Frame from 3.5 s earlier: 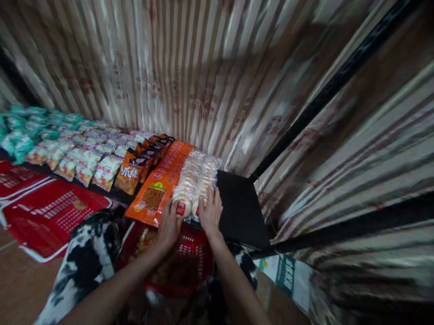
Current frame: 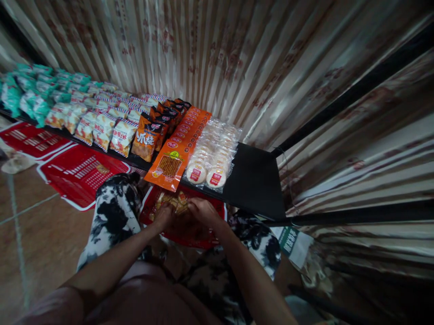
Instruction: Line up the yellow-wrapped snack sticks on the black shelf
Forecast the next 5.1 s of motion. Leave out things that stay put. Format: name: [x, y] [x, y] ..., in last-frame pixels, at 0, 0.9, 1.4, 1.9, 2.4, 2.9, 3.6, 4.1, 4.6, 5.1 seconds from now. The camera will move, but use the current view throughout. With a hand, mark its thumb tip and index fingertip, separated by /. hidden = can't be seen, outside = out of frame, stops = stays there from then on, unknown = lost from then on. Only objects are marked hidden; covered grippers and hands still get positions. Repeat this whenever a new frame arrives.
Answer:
left hand: [174, 211]/[175, 212] [188, 241]/[183, 233] unknown
right hand: [191, 205]/[187, 206] [206, 225]/[206, 226] [211, 228]/[210, 228] [219, 231]/[219, 233] [207, 215]/[203, 213] [204, 215]/[197, 203] [204, 215]/[199, 213] [205, 220]/[202, 219] unknown

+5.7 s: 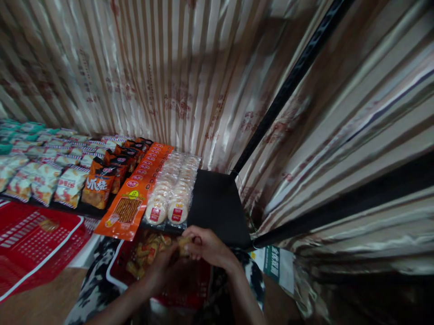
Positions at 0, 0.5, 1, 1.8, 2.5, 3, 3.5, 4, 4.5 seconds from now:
yellow-wrapped snack stick: [184, 243] [205, 217] [213, 210] [214, 204] [213, 202] [215, 197] [214, 191] [214, 188] [217, 189]
left hand: [186, 259]/[190, 251] [203, 226]/[202, 214] [211, 218]/[206, 205] [209, 217]/[209, 201] [210, 214]/[212, 198] [214, 202]/[214, 195] [212, 184]/[212, 188] [214, 179]/[214, 186] [212, 186]/[213, 187]
right hand: [184, 246]/[182, 239] [206, 207]/[205, 205] [215, 199]/[213, 200] [218, 194]/[216, 198] [219, 193]/[216, 192] [222, 191]/[214, 198] [221, 190]/[215, 201] [219, 190]/[213, 194] [223, 188]/[224, 189]

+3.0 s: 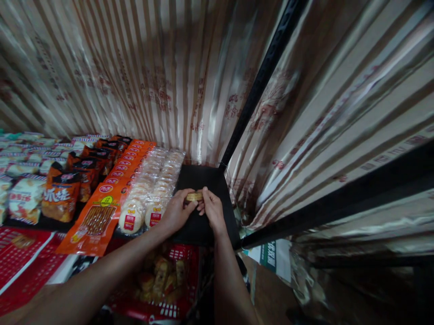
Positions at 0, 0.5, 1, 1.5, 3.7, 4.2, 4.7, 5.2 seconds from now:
yellow-wrapped snack stick: [195, 196] [194, 189] [195, 186] [200, 187] [189, 160] stops
left hand: [194, 202]/[195, 193] [193, 181]/[193, 185] [195, 175]/[195, 183] [194, 183]/[196, 183] unknown
right hand: [204, 187]/[197, 195] [203, 187]/[197, 199] [201, 186]/[196, 192] [205, 184]/[208, 184] [194, 172]/[194, 168] unknown

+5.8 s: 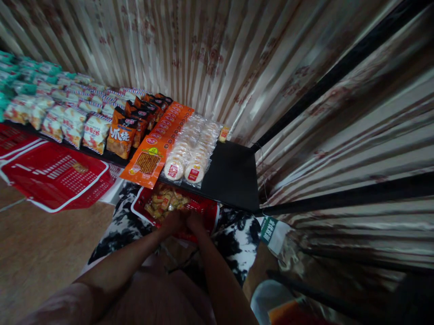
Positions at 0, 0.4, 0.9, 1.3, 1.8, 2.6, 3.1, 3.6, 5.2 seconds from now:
yellow-wrapped snack stick: hidden hidden hidden hidden [182, 209] [189, 210] [195, 212] [207, 203] [234, 163]
left hand: [182, 217]/[182, 218] [182, 216]/[181, 216] [185, 216]/[183, 213] [183, 216]/[183, 208] [183, 203]/[184, 210] [185, 205]/[186, 208] [194, 219]/[194, 214] [205, 212]/[207, 207] [240, 169]/[238, 167]

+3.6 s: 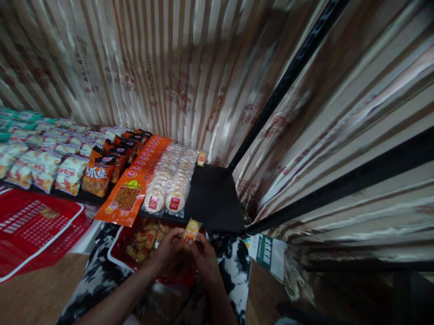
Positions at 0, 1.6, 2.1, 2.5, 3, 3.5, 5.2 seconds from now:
yellow-wrapped snack stick: [191, 232] [215, 184] [215, 174] [214, 168] [213, 163] [212, 160] [207, 161]
left hand: [187, 243]/[189, 236] [217, 190]/[216, 188] unknown
right hand: [189, 240]/[189, 233] [216, 190]/[215, 187] [216, 180]/[216, 177] [215, 175]/[215, 171] [214, 170]/[214, 166] [212, 167]/[212, 162] unknown

